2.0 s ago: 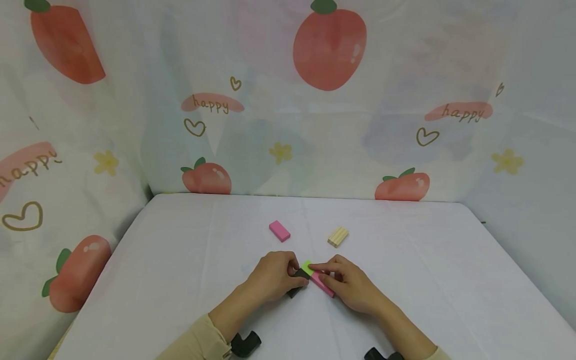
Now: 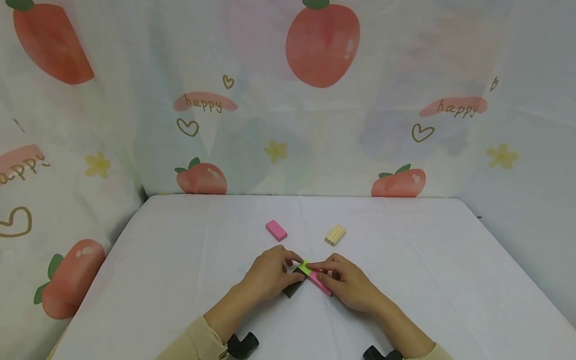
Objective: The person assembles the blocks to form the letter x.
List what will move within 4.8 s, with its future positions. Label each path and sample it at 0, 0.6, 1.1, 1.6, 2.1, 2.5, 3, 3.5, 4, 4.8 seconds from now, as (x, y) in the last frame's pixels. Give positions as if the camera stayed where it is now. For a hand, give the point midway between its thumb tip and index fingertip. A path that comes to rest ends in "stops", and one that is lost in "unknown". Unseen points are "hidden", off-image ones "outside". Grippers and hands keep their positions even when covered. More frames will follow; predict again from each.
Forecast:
right hand: (323, 271) (323, 271) (322, 271) (324, 268) (326, 264) (326, 261) (329, 256) (333, 247) (335, 237) (340, 227)

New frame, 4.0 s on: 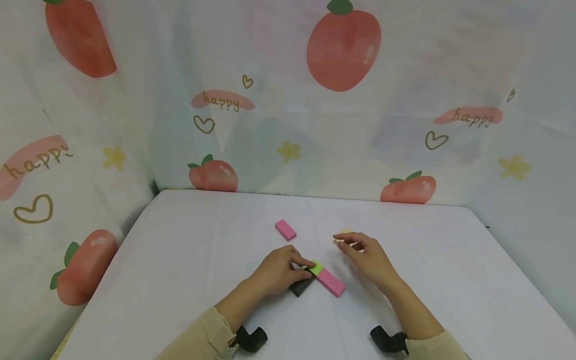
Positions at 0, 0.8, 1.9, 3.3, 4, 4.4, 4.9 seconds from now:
right hand: (346, 240) (351, 230) (356, 222) (358, 228) (354, 232) stops

